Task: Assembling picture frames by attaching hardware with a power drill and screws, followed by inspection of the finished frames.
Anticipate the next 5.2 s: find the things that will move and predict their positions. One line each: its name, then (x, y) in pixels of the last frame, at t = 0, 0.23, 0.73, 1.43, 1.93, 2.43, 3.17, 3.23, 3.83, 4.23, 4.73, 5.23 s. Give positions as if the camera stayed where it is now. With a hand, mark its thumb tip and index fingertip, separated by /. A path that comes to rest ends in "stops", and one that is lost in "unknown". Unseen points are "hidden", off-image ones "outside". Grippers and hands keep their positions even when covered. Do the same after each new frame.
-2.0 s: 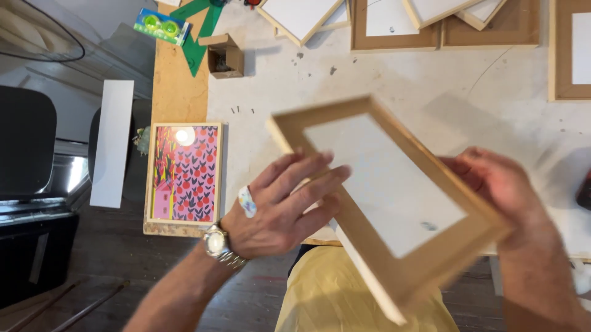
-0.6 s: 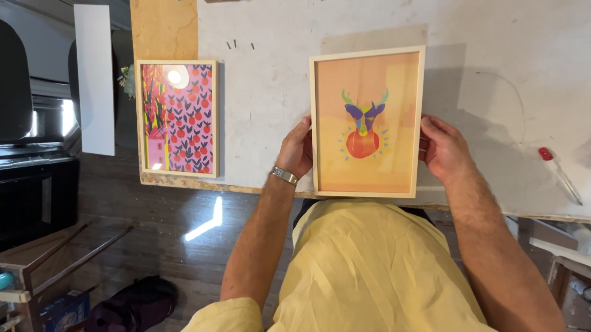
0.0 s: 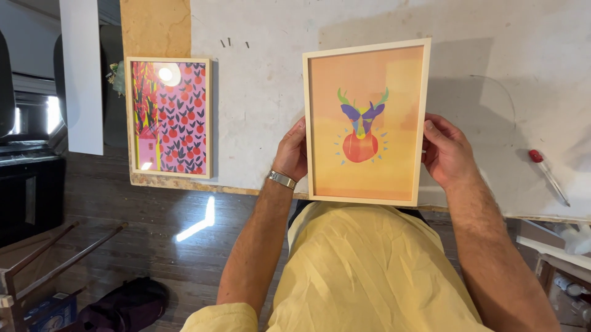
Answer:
wooden frame with orange deer print: (364, 124) (366, 124) (358, 134) (348, 137) (352, 139) (356, 139) (349, 132) stops
wooden frame with pink house and red fruit print: (169, 117) (169, 117) (169, 117) (169, 117) (169, 117) (169, 117) (169, 117) (169, 117) (168, 115) (158, 110) (219, 126) (214, 129)
left hand: (307, 123)/(317, 111) (306, 121)/(315, 110) (302, 125)/(308, 122) (282, 128)/(288, 140) (285, 129)/(291, 136) (284, 130)/(289, 138) (295, 127)/(302, 135) (294, 128)/(301, 138) (173, 176)/(163, 173) (129, 167)/(120, 162) (126, 129)/(129, 120) (129, 125)/(131, 119)
right hand: (428, 124)/(421, 118) (426, 123)/(419, 119) (402, 140)/(400, 136) (404, 143)/(402, 139) (409, 146)/(408, 145) (417, 147)/(411, 146) (394, 136)/(393, 125) (393, 134)/(393, 125) (176, 59)/(176, 47) (188, 56)/(195, 55) (268, 128)/(269, 119) (264, 125)/(262, 115)

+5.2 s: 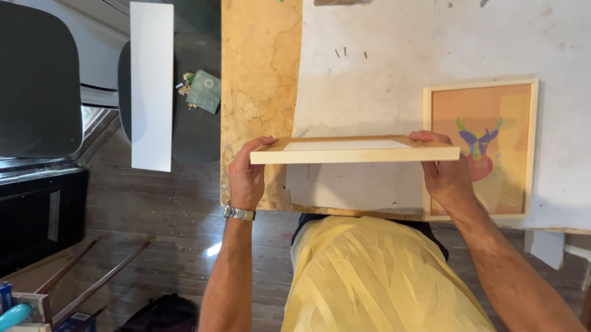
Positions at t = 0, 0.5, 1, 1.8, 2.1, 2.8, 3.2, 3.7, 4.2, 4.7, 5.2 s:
wooden frame with pink house and red fruit print: (355, 150) (354, 148) (367, 132) (357, 143) (355, 151) (358, 153) (352, 129) (356, 140) (362, 146) (361, 139) (366, 151)
left hand: (265, 148)/(270, 142) (264, 148)/(269, 141) (289, 172)/(289, 152) (266, 157)/(264, 144) (263, 149)/(268, 142) (265, 150)/(269, 145) (269, 151)/(264, 130) (273, 160)/(272, 141) (277, 158)/(281, 143) (278, 161)/(275, 142) (282, 155)/(280, 145)
right hand: (420, 147)/(418, 135) (423, 143)/(420, 132) (451, 112)/(440, 104) (426, 144)/(428, 132) (424, 146)/(426, 135) (424, 151)/(422, 144) (429, 138)/(429, 127) (438, 136)/(435, 149) (440, 136)/(431, 136) (437, 141)/(433, 133) (430, 149)/(424, 141)

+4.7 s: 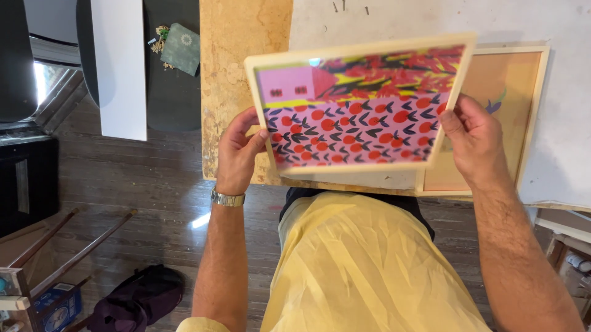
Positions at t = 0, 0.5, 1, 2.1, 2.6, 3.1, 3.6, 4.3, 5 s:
wooden frame with pink house and red fruit print: (357, 108) (363, 122) (363, 125) (355, 103) (357, 106) (367, 125) (362, 125) (365, 129) (373, 136)
left hand: (265, 130)/(263, 109) (271, 124)/(267, 111) (269, 119)/(266, 103) (261, 117)/(261, 99) (270, 122)/(268, 105) (267, 114)/(272, 104) (269, 117)/(270, 104) (271, 119)/(272, 107) (276, 123)/(280, 112)
right hand: (441, 112)/(436, 104) (432, 121)/(425, 112) (451, 131)/(441, 108) (445, 107)/(442, 121) (435, 117)/(433, 105) (446, 125)/(435, 110) (440, 135)/(426, 116) (442, 137)/(427, 119) (451, 148)/(432, 124)

